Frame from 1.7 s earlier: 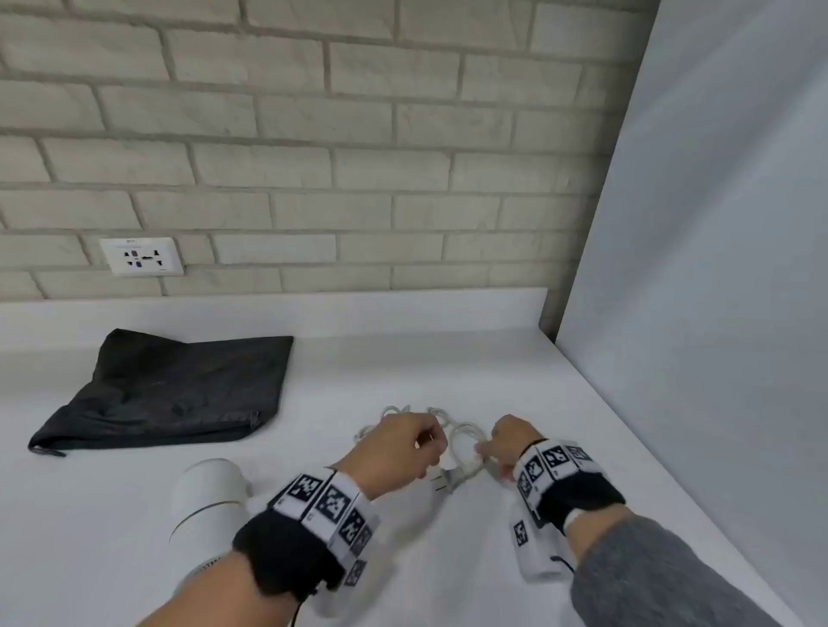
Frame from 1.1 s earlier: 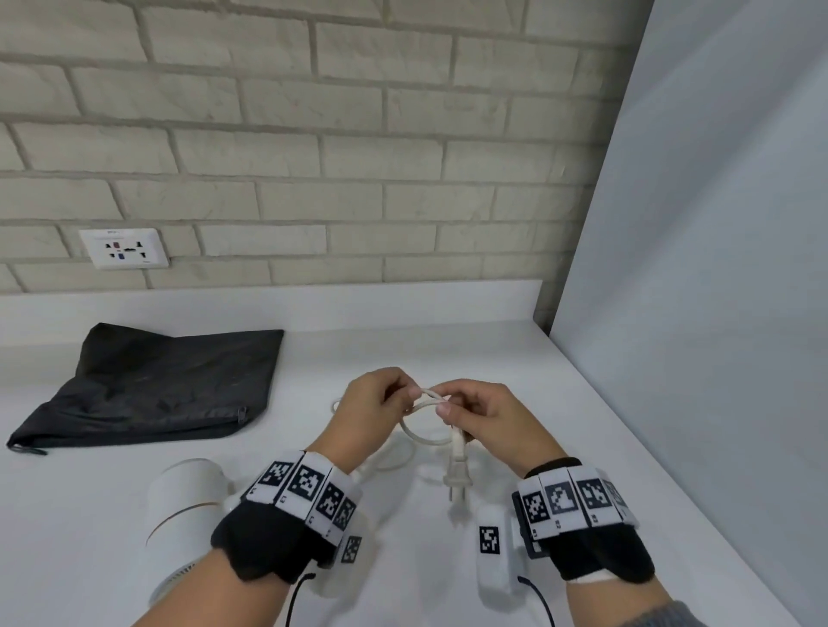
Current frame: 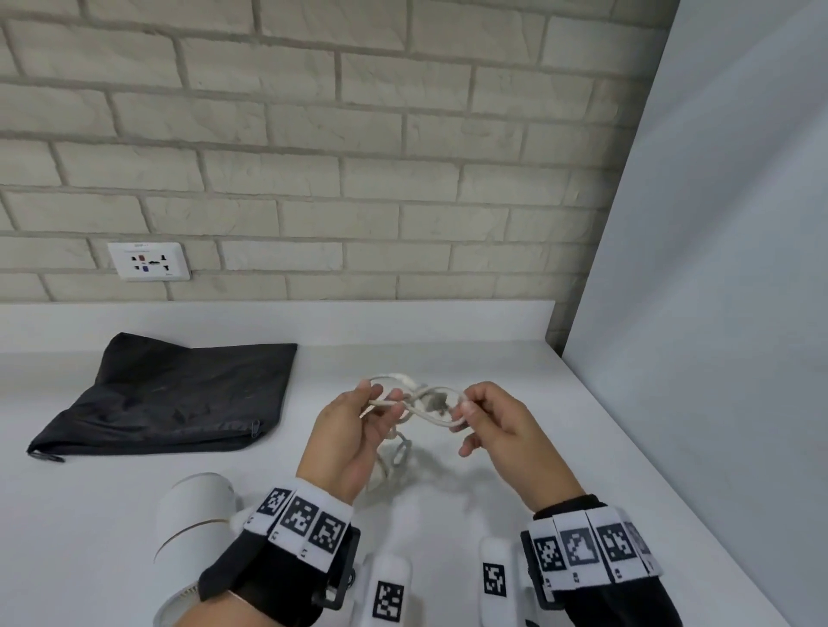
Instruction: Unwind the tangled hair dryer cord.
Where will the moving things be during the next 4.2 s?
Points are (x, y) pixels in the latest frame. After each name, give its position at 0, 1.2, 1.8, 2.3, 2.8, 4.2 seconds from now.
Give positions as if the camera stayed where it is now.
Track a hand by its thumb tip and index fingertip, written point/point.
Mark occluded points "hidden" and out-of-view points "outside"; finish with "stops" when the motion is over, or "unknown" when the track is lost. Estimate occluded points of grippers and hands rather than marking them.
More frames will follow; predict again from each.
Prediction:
white hair dryer with cord: (399, 437) (407, 483) (387, 444) (392, 443) (404, 426) (385, 442)
left hand: (368, 381)/(377, 385) (423, 421)/(420, 433) (419, 359)/(413, 352) (395, 372)/(397, 385) (370, 350)/(376, 368) (364, 320)/(376, 362)
right hand: (460, 405)/(455, 416) (479, 357)/(440, 350) (428, 353)/(411, 334) (424, 394)/(428, 397) (439, 387)/(439, 398) (447, 402)/(439, 410)

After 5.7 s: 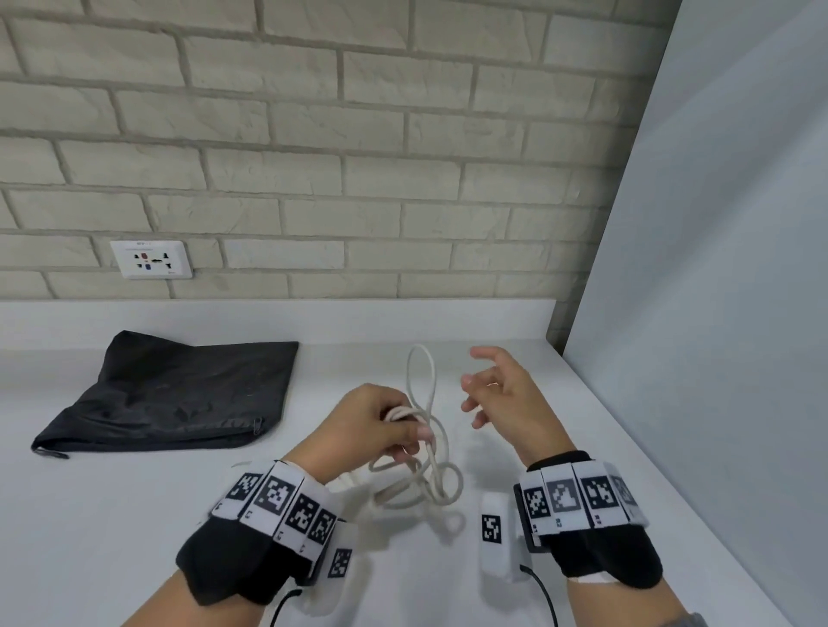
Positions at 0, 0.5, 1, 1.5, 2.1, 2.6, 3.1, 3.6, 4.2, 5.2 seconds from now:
white hair dryer with cord: (414, 465) (370, 433) (357, 429) (375, 441) (358, 435) (350, 432) (432, 447) (408, 478) (413, 479) (415, 485)
left hand: (431, 431)/(422, 437) (348, 342)/(351, 366) (331, 332)/(333, 356) (381, 344)/(377, 372) (338, 351)/(341, 366) (341, 343)/(351, 336) (431, 440)/(454, 438) (395, 353)/(388, 370) (425, 419)/(427, 363) (405, 364)/(412, 380)
right hand: (461, 373)/(462, 354) (459, 400)/(446, 407) (533, 411)/(527, 389) (398, 407)/(406, 409) (586, 326)/(576, 333) (475, 387)/(465, 375) (433, 324)/(424, 346) (422, 411)/(397, 402) (409, 390)/(402, 383) (433, 362)/(422, 389)

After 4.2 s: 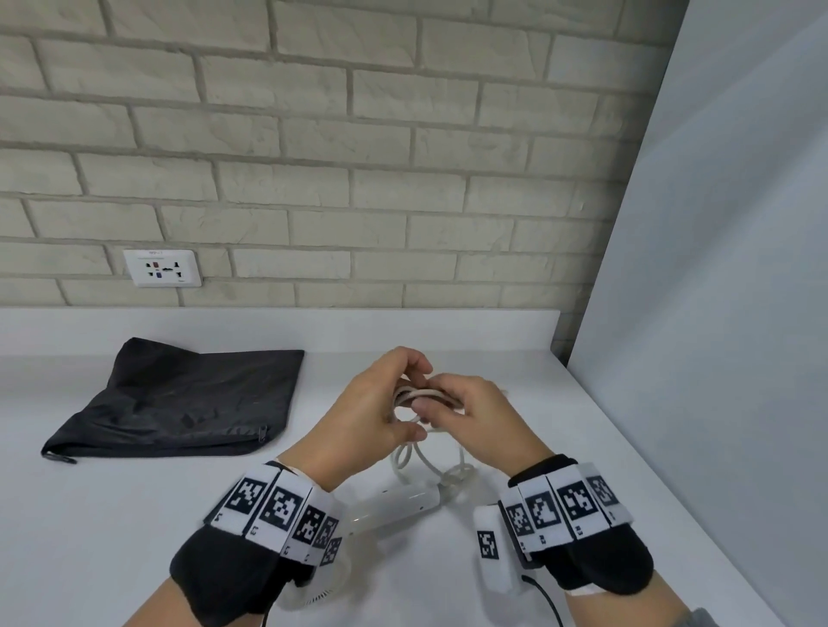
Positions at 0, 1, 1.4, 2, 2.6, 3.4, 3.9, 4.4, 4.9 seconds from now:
white hair dryer with cord: (417, 489) (419, 494) (425, 495) (430, 487) (423, 509) (418, 492) (430, 501) (435, 505) (437, 511)
left hand: (429, 429)/(432, 374) (410, 374)/(417, 390) (412, 380)/(420, 391) (351, 335)/(349, 349) (402, 406)/(405, 340) (293, 328)/(311, 328) (463, 410)/(453, 377) (429, 376)/(428, 397) (469, 402)/(459, 396)
right hand: (414, 399)/(406, 393) (438, 372)/(427, 399) (456, 374)/(447, 395) (488, 367)/(476, 386) (476, 359)/(474, 384) (501, 378)/(491, 400) (486, 382)/(474, 375) (498, 372)/(485, 351) (475, 372)/(462, 345)

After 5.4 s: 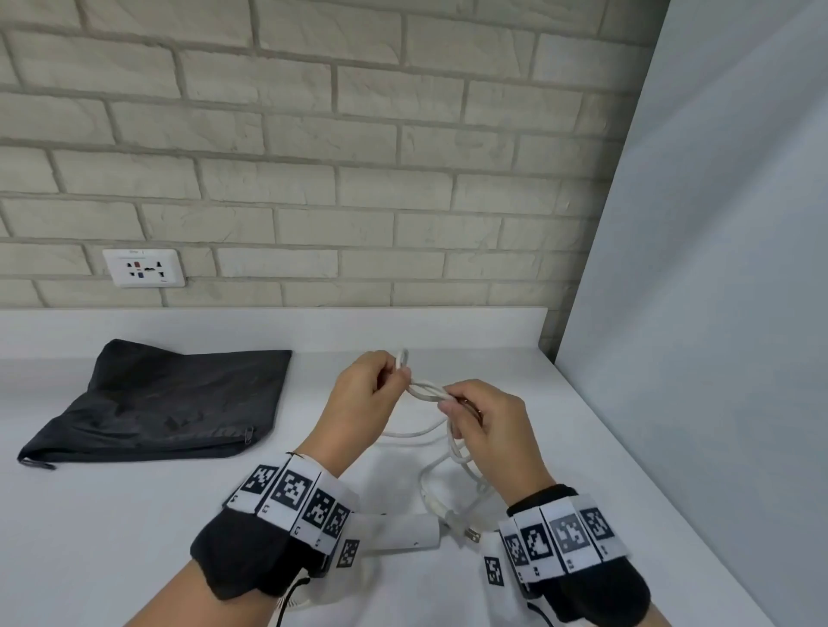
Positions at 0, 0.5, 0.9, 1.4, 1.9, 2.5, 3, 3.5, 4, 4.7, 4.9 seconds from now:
white hair dryer with cord: (420, 511) (423, 503) (424, 504) (413, 495) (410, 499) (383, 483) (378, 475) (363, 453) (349, 447) (362, 454) (364, 447)
left hand: (405, 364)/(392, 385) (408, 372)/(411, 385) (425, 372)/(421, 388) (390, 367)/(393, 381) (410, 366)/(408, 380) (351, 358)/(351, 376) (386, 363)/(386, 380) (373, 362)/(346, 386) (349, 377)/(331, 389) (333, 353)/(335, 366) (291, 339)/(289, 361)
right hand: (443, 398)/(438, 404) (485, 386)/(473, 401) (438, 380)/(430, 369) (539, 376)/(534, 374) (412, 372)/(419, 375) (583, 365)/(579, 373) (414, 401)/(422, 368) (492, 374)/(507, 334) (421, 405)/(419, 410) (466, 372)/(467, 390) (487, 385)/(485, 400)

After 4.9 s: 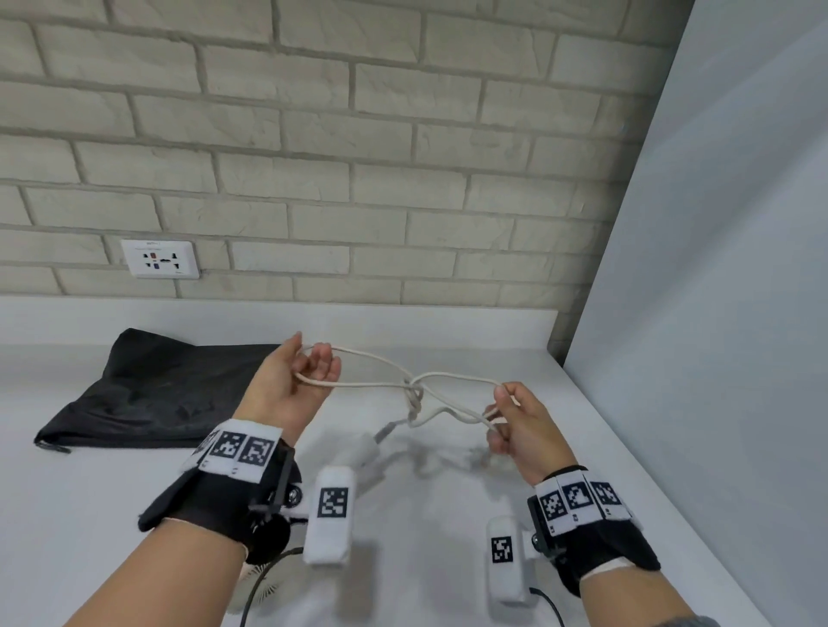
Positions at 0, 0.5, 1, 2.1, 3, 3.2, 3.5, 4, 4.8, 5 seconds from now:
white hair dryer with cord: (373, 442) (404, 491) (391, 484) (390, 466) (420, 475) (409, 464) (410, 470) (382, 472) (385, 479) (382, 479)
left hand: (303, 333)/(301, 354) (410, 362)/(427, 363) (277, 294)/(291, 305) (343, 296)/(355, 322) (443, 321)/(437, 350) (465, 389)/(437, 391) (441, 374)/(428, 385) (344, 319)/(355, 337) (388, 327)/(403, 344) (393, 320)/(410, 337)
right hand: (497, 386)/(494, 400) (446, 384)/(445, 394) (509, 380)/(504, 396) (513, 380)/(506, 395) (491, 360)/(467, 352) (459, 379)/(439, 345) (422, 417)/(410, 395) (572, 398)/(570, 395) (372, 427)/(417, 434) (377, 442)/(405, 451)

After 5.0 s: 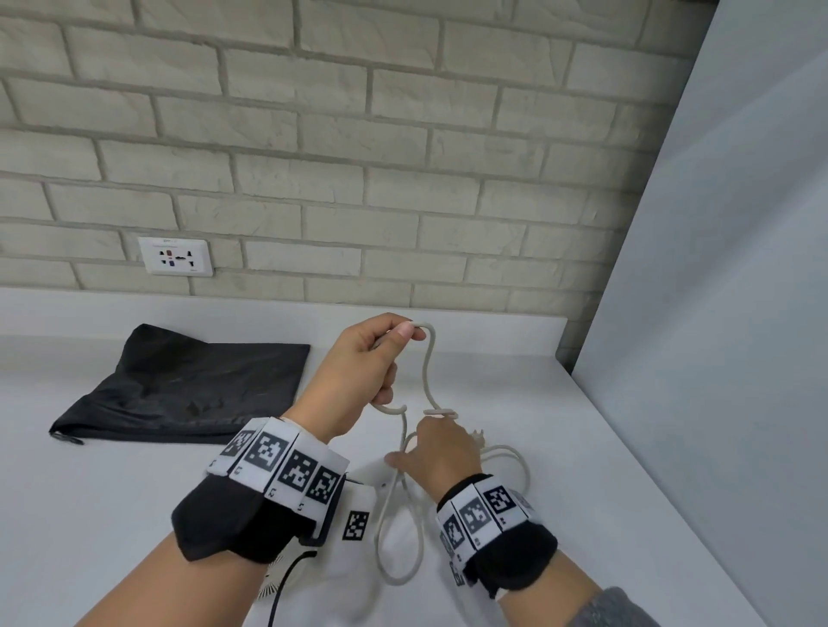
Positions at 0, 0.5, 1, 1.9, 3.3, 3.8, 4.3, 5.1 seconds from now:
white hair dryer with cord: (392, 481) (383, 457) (378, 458) (374, 453) (390, 466) (386, 473) (392, 459) (405, 441)
left hand: (407, 323)/(424, 340) (376, 321)/(386, 341) (315, 332)/(328, 350) (362, 333)/(374, 352) (353, 284)/(368, 306) (426, 383)/(422, 386) (406, 383)/(405, 399) (405, 352)/(401, 375)
right hand: (386, 443)/(414, 454) (429, 369)/(420, 371) (615, 358)/(604, 374) (408, 436)/(413, 458) (441, 406)/(434, 404) (446, 386)/(441, 393) (461, 378)/(453, 401) (503, 360)/(496, 359)

